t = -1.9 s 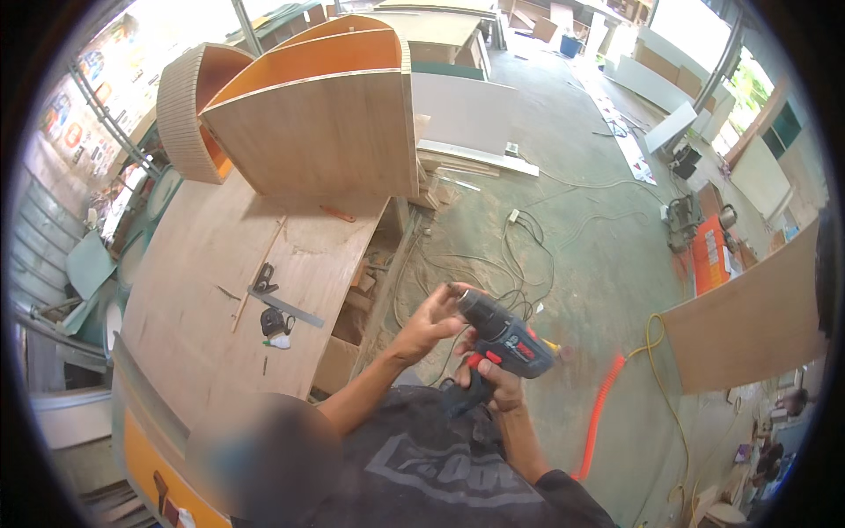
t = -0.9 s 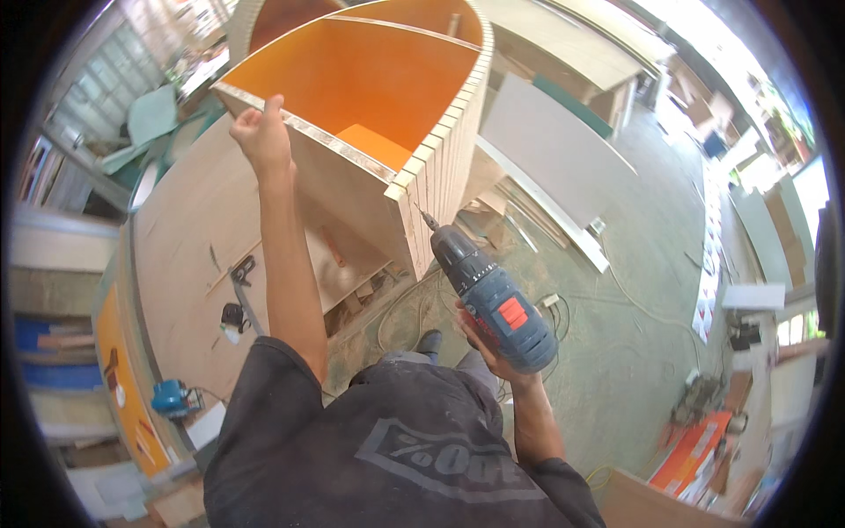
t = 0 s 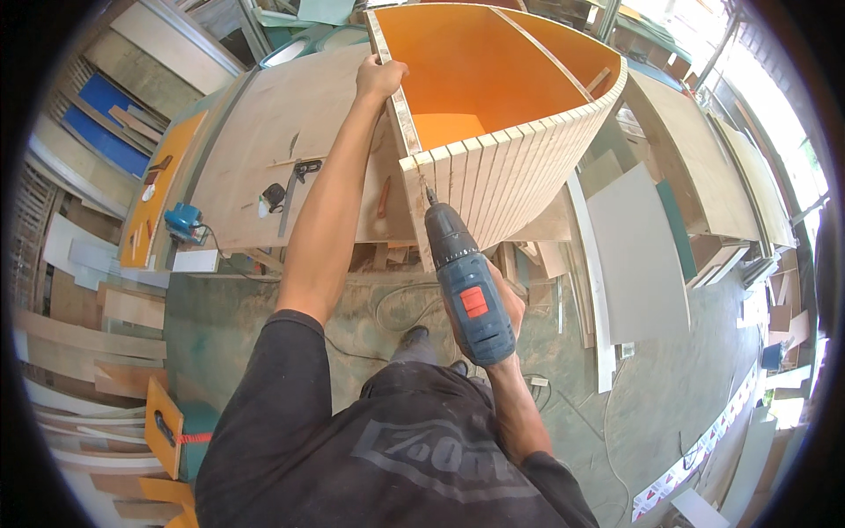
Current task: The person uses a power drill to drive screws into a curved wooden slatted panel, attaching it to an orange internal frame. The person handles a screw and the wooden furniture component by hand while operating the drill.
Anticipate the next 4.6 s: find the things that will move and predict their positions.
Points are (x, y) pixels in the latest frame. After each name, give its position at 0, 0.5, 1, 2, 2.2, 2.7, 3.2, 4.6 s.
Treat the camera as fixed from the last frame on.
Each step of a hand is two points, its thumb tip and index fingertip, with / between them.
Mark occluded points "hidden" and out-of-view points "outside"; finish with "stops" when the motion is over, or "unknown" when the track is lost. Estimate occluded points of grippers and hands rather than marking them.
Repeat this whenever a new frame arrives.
blue cordless power drill: (469, 290) (464, 292) (470, 288) (461, 281) (459, 279) (455, 274) (461, 289) (471, 315)
left hand: (404, 69)/(393, 64) (401, 68)/(392, 64) (402, 66)/(393, 64) (404, 68)/(392, 65) (400, 68)/(387, 64) (406, 69)/(395, 66) (404, 63)/(389, 59) (391, 51)/(394, 58)
right hand: (454, 296)/(472, 254) (449, 295)/(470, 255) (457, 292)/(473, 246) (458, 282)/(470, 238) (459, 281)/(469, 236) (461, 278)/(471, 231) (449, 295)/(466, 254) (446, 325)/(455, 314)

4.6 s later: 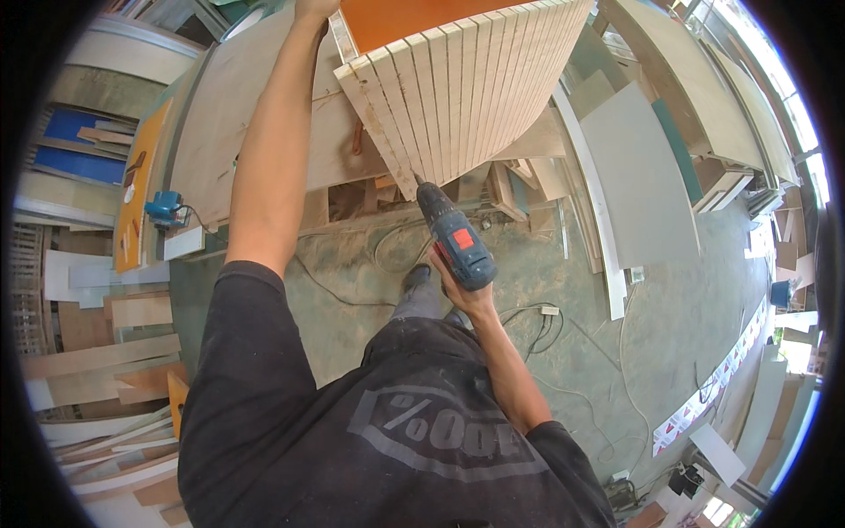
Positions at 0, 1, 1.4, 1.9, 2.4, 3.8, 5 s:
blue cordless power drill: (458, 239) (437, 235) (437, 230) (433, 228) (432, 227) (440, 255) (435, 248)
left hand: outside (332, 3)/(335, 8) outside/(334, 3) outside/(336, 4) outside/(337, 3) outside outside/(301, 2)
right hand: (433, 254)/(440, 241) (420, 240)/(427, 221) (420, 234)/(431, 216) (427, 234)/(431, 203) (427, 229)/(431, 203) (414, 256)/(420, 254) (410, 248)/(414, 247)

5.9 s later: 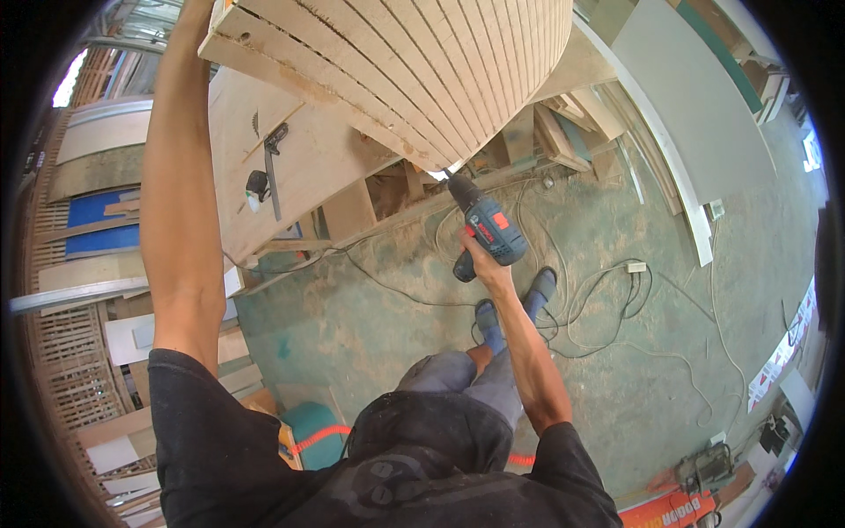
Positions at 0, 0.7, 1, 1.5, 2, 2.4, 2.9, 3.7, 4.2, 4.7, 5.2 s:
blue cordless power drill: (488, 224) (556, 316) (591, 329) (625, 314) (613, 299) (615, 297) (599, 265) (677, 8) (667, 1) outside outside
left hand: outside/(236, 3) outside/(246, 0) outside outside (218, 42)/(263, 22) (395, 121)/(371, 120) (393, 140)/(387, 131) unknown
right hand: (460, 232)/(465, 235) (528, 322)/(532, 304) (557, 349)/(557, 317) (587, 342)/(585, 295) (617, 320)/(621, 296) (623, 315)/(621, 293) (607, 273)/(610, 264) (661, 34)/outside (648, 14)/outside outside outside

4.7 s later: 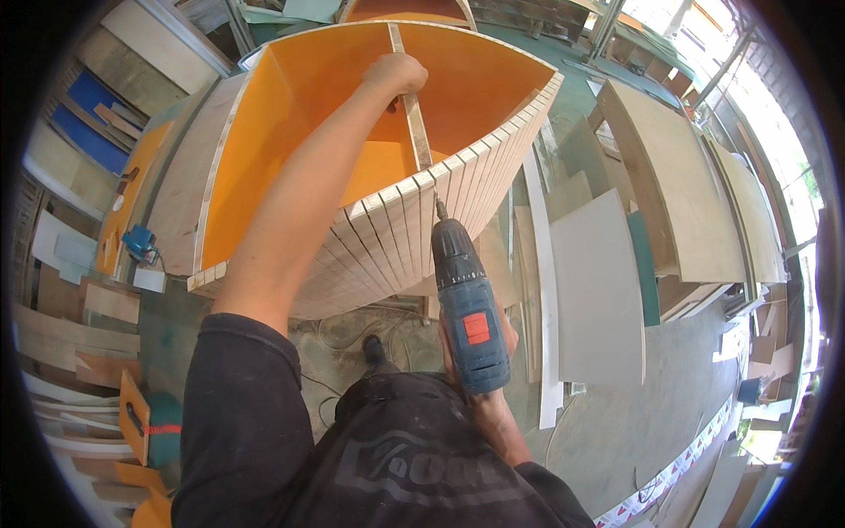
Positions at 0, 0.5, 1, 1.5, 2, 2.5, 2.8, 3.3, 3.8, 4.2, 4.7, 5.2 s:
right hand: (451, 314)/(468, 289) (449, 314)/(466, 296) (443, 314)/(466, 290) (448, 315)/(471, 276) (448, 312)/(469, 273) (443, 309)/(466, 273) (442, 306)/(467, 269) (440, 303)/(467, 267) stops

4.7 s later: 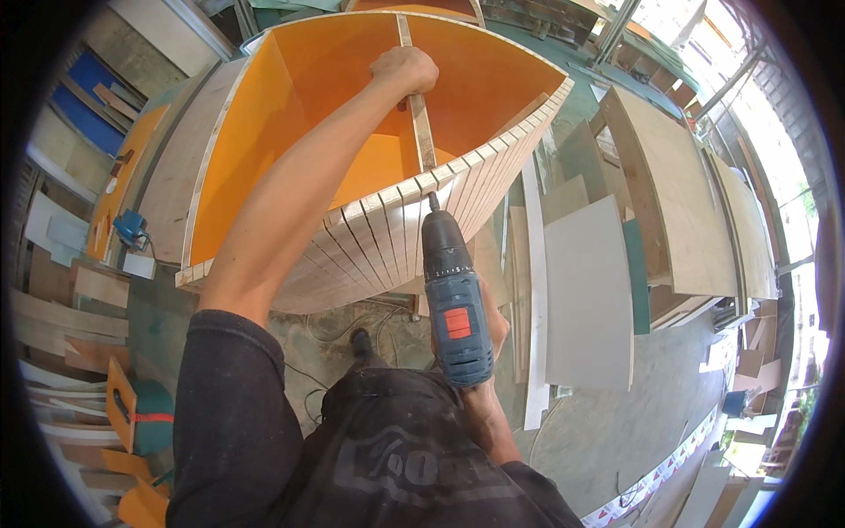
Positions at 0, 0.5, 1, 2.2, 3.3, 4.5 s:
blue cordless power drill: (456, 310) (454, 312) (452, 336) (442, 316) (437, 312) (436, 307)
left hand: (413, 73)/(407, 79) (412, 74)/(406, 81) (411, 68)/(405, 74) (415, 123)/(405, 119) (417, 122)/(405, 121) (422, 127)/(410, 126)
right hand: (442, 306)/(463, 266) (444, 307)/(464, 267) (442, 336)/(467, 301) (434, 324)/(446, 296) (423, 317)/(441, 292) (429, 313)/(440, 287)

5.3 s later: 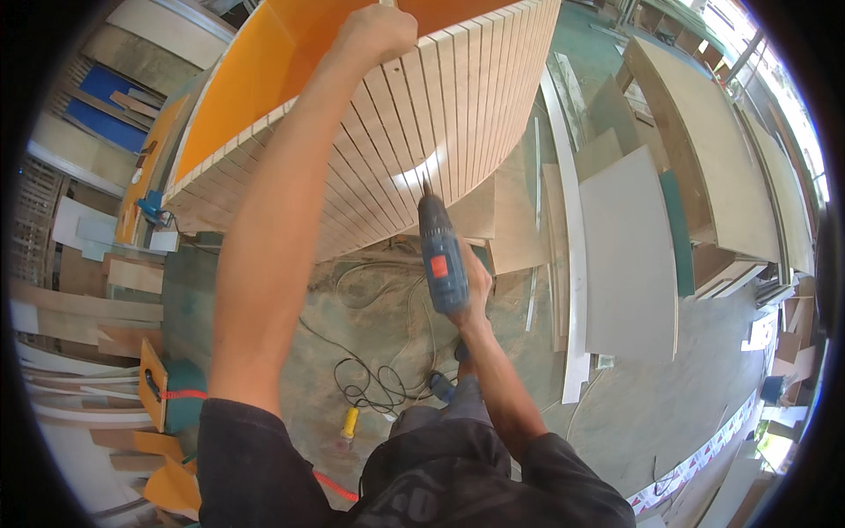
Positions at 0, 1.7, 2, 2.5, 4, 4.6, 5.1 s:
left hand: (389, 40)/(378, 44) (356, 43)/(344, 47) (358, 42)/(346, 47) (361, 39)/(349, 44) (373, 94)/(344, 103) (387, 137)/(355, 116) (366, 133)/(342, 113)
right hand: (437, 268)/(453, 235) (431, 268)/(441, 257) (430, 265)/(442, 251) (438, 265)/(447, 246) (452, 307)/(454, 293) (457, 323)/(457, 310) (449, 299)/(449, 287)

